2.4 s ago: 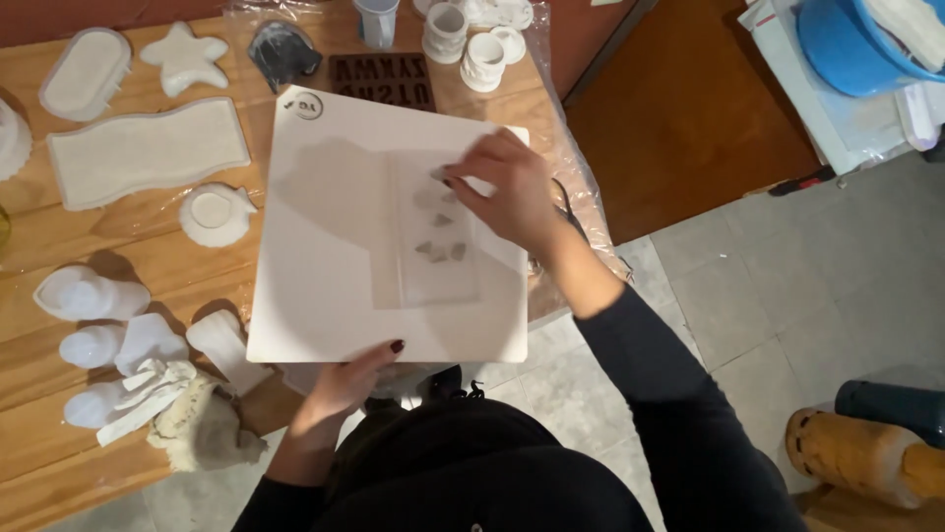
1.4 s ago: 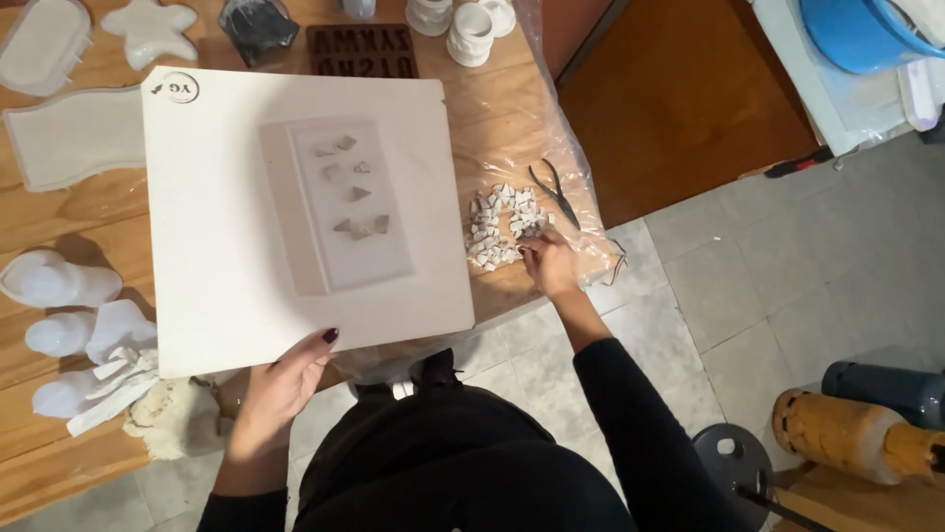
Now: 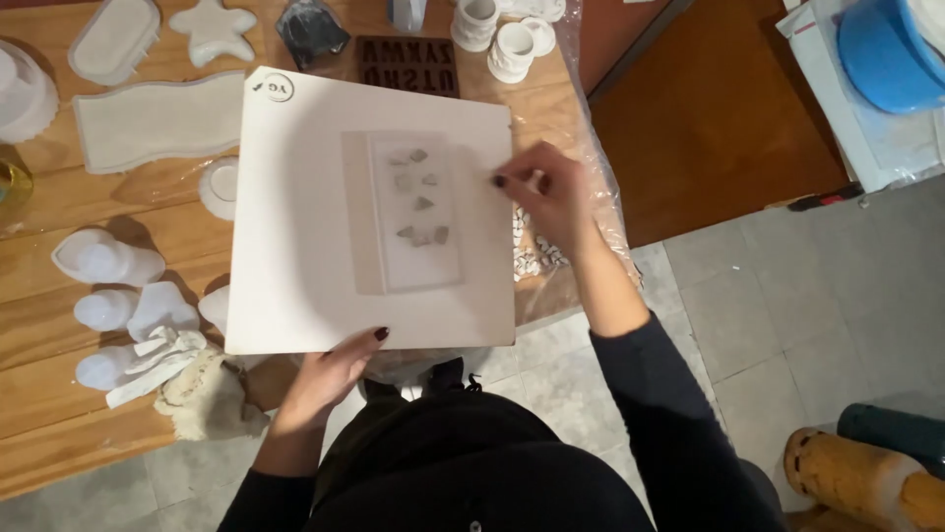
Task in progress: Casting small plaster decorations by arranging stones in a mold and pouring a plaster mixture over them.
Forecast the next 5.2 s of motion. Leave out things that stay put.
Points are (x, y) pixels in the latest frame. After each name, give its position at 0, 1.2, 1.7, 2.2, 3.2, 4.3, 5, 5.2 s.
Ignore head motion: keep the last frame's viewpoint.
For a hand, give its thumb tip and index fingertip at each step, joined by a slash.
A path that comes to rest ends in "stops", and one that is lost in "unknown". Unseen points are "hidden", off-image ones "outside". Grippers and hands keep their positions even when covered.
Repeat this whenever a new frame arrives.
white square board: (375, 217) (336, 218) (380, 230) (389, 225) (314, 216) (417, 192) outside (489, 14)
translucent rectangular silicone mold: (415, 213) (375, 210) (422, 223) (430, 219) (356, 208) (465, 188) outside (583, 9)
left hand: (373, 339)/(371, 338) (342, 342)/(341, 324) (383, 347)/(385, 333) (383, 349)/(387, 346) (325, 344)/(324, 327) (397, 315)/(399, 286) (562, 102)/(586, 82) (449, 216)/(468, 195)
right hand: (504, 180)/(508, 174) (508, 246)/(517, 242) (505, 204)/(508, 197) (526, 173)/(530, 164) (518, 243)/(521, 238) (629, 170)/(630, 169) (700, 215)/(698, 211) (650, 229)/(651, 228)

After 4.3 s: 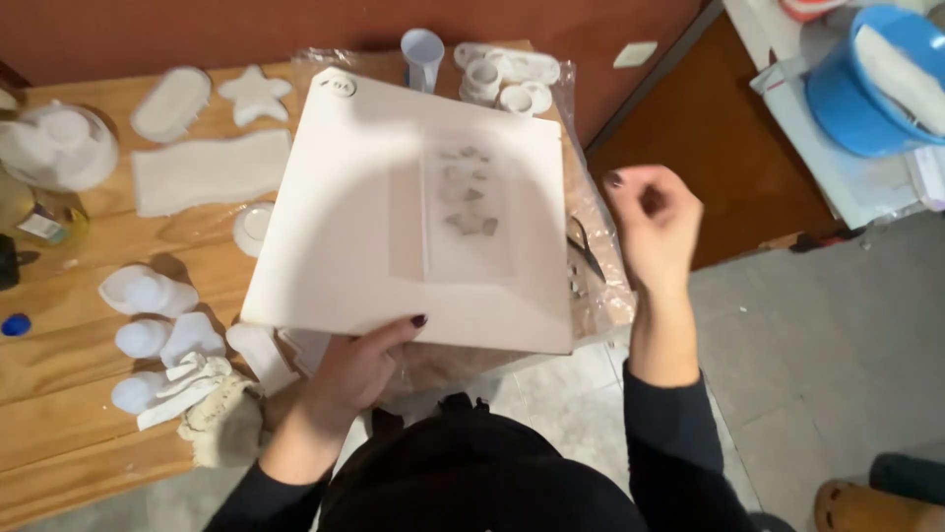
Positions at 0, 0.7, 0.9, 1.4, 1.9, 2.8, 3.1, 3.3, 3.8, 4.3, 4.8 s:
white square board: (424, 210) outside (480, 52) (427, 184) (439, 166) (424, 158) (423, 162) (434, 172) (488, 197) (470, 193) (360, 151)
translucent rectangular silicone mold: (467, 205) outside (558, 45) (466, 188) (483, 173) (466, 166) (467, 168) (476, 173) (531, 199) (513, 195) (392, 150)
left hand: (406, 323)/(407, 296) (533, 106)/(553, 91) (450, 222)/(467, 204) (406, 308)/(408, 283) (409, 288)/(414, 269) (403, 281)/(412, 260) (400, 284)/(407, 261) (410, 287)/(412, 267) (459, 303)/(467, 288) (439, 302)/(448, 289) (348, 279)/(356, 257)
right hand: (613, 184)/(614, 183) (684, 225)/(683, 222) (642, 244)/(643, 242) (525, 313)/(534, 293) (530, 311)/(540, 298) (516, 299)/(527, 275) (520, 286)/(524, 262) (540, 286)/(545, 273) (582, 187)/(575, 178) (684, 197)/(688, 205) (572, 290)/(572, 281)

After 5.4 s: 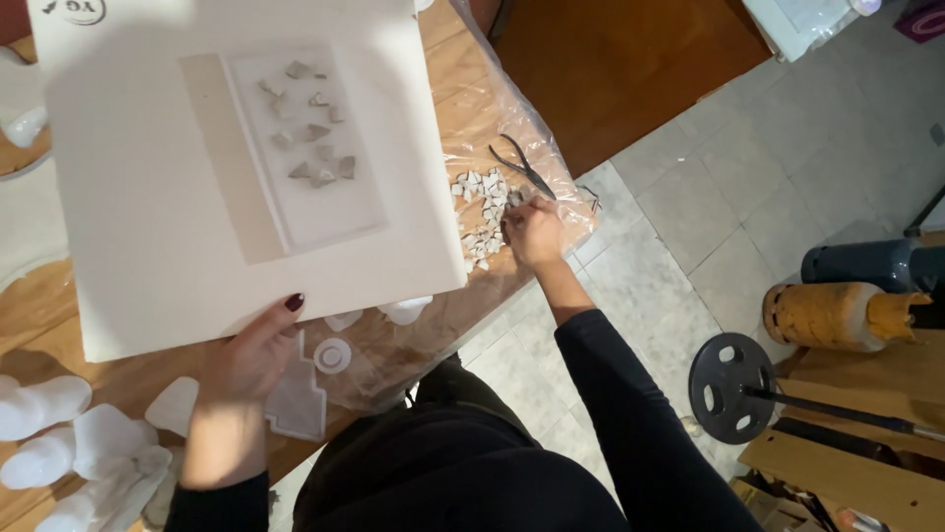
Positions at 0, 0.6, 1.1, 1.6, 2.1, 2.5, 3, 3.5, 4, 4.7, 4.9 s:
white square board: (254, 154) (349, 169) (326, 153) (286, 163) (343, 153) (349, 142) (369, 120) (286, 121) (314, 138) (355, 170) (332, 153)
translucent rectangular silicone mold: (303, 146) (392, 158) (376, 145) (334, 155) (393, 143) (399, 126) (419, 111) (346, 115) (363, 129) (403, 155) (382, 139)
small pale stone chip: hidden hidden hidden hidden (435, 191) (404, 192) (414, 167) (338, 183) (358, 189) (394, 213) (374, 199)
left hand: (281, 307)/(279, 283) (361, 300)/(359, 272) (344, 296)/(345, 275) (319, 301)/(320, 271) (363, 288)/(362, 263) (372, 266)/(370, 238) (383, 251)/(387, 222) (311, 285)/(315, 251) (336, 283)/(331, 258) (364, 297)/(367, 269) (342, 296)/(339, 271)
right hand: (507, 222)/(509, 213) (456, 218)/(455, 208) (569, 188)/(569, 188) (488, 223)/(493, 214) (450, 202)/(441, 187) (448, 199)/(431, 183) (517, 205)/(483, 159) (554, 232)/(548, 224) (547, 217)/(551, 213) (460, 231)/(441, 228) (588, 172)/(584, 167)

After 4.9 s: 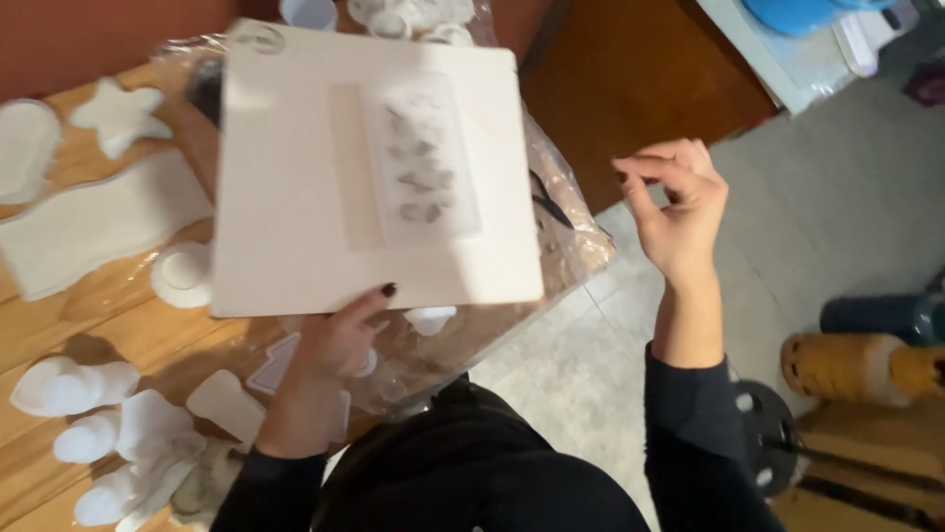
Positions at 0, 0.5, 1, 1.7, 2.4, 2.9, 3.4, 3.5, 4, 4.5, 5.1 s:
white square board: (376, 170) (358, 173) (400, 186) (349, 171) (339, 178) (375, 190) (340, 184) (330, 189) (310, 199) (425, 201) (449, 202)
translucent rectangular silicone mold: (421, 160) (400, 163) (442, 178) (391, 165) (383, 170) (417, 176) (382, 178) (373, 180) (355, 187) (471, 189) (497, 193)
small pale stone chip: (411, 211) (392, 214) (431, 228) (385, 216) (378, 221) (411, 230) (379, 229) (372, 232) (355, 239) (458, 243) (483, 246)
left hand: (377, 298)/(375, 275) (365, 293)/(365, 266) (401, 301)/(402, 281) (365, 304)/(366, 290) (355, 308)/(359, 291) (384, 311)/(381, 284) (359, 313)/(359, 294) (350, 314)/(351, 293) (337, 330)/(339, 308) (430, 320)/(432, 300) (448, 323)/(449, 299)
right hand: (604, 188)/(601, 183) (553, 251)/(560, 249) (473, 205)/(470, 196) (593, 209)/(591, 210) (542, 236)/(546, 232) (468, 241)/(466, 233) (588, 211)/(591, 213) (565, 237)/(569, 234) (538, 235)/(539, 232) (514, 184)/(504, 176) (511, 200)/(518, 196)

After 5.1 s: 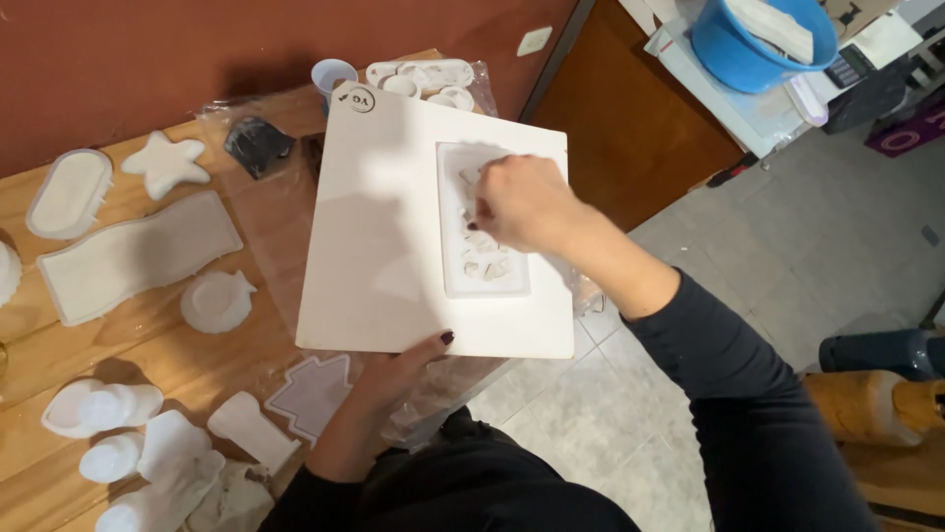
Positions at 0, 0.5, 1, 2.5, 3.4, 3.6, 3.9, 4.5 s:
white square board: (439, 228) (356, 203) (302, 230) (450, 230) (272, 218) (286, 231) (318, 226) (410, 221)
translucent rectangular silicone mold: (483, 219) (398, 198) (342, 212) (493, 216) (315, 198) (327, 215) (357, 213) (453, 208)
small pale stone chip: (471, 267) (390, 250) (346, 269) (483, 265) (322, 261) (333, 272) (363, 268) (447, 259)
left hand: (439, 341)/(440, 319) (365, 336)/(369, 321) (331, 360)/(320, 330) (456, 337)/(461, 322) (313, 356)/(299, 331) (322, 364)/(306, 337) (346, 361)/(337, 340) (423, 335)/(424, 317)
right hand: (492, 221)/(498, 218) (583, 207)/(582, 210) (500, 254)/(493, 251) (485, 158)/(466, 151) (490, 255)/(487, 247) (482, 256)/(476, 245) (512, 232)/(511, 225) (455, 127)/(460, 123)

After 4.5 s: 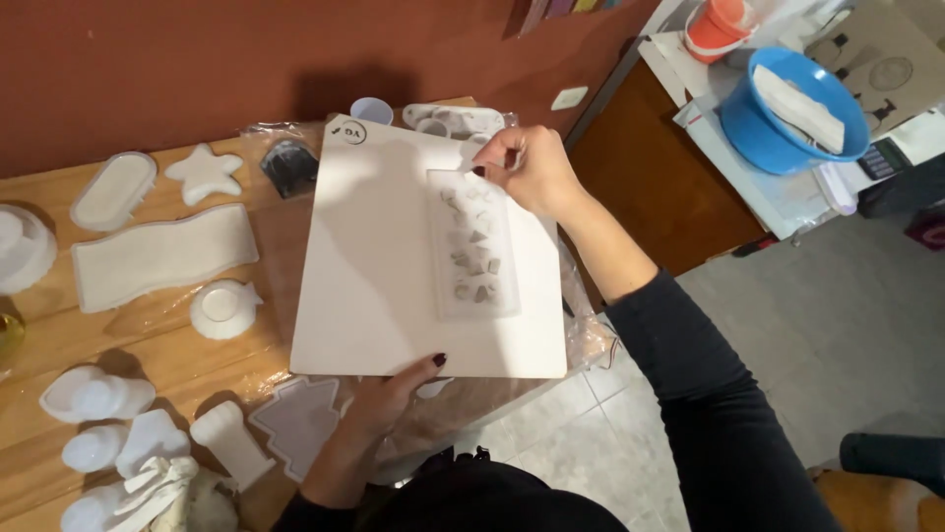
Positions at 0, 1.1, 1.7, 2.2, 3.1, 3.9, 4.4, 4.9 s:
white square board: (431, 251) (432, 254) (322, 232) (320, 248) (411, 257) (420, 261) (323, 248) (311, 253)
translucent rectangular silicone mold: (472, 242) (477, 244) (363, 222) (355, 238) (454, 244) (464, 251) (362, 238) (347, 240)
small pale stone chip: (462, 291) (465, 292) (360, 278) (354, 289) (444, 293) (454, 299) (360, 292) (346, 292)
left hand: (431, 362)/(433, 344) (432, 361)/(437, 349) (339, 363)/(333, 330) (334, 373)/(323, 340) (413, 367)/(417, 352) (424, 370)/(429, 357) (333, 380)/(327, 357) (322, 380)/(310, 349)
right hand: (481, 169)/(486, 165) (514, 167)/(503, 161) (532, 303)/(530, 297) (505, 299)/(508, 293) (473, 183)/(467, 173) (492, 195)/(484, 186) (535, 292)/(532, 287) (486, 307)/(494, 296)

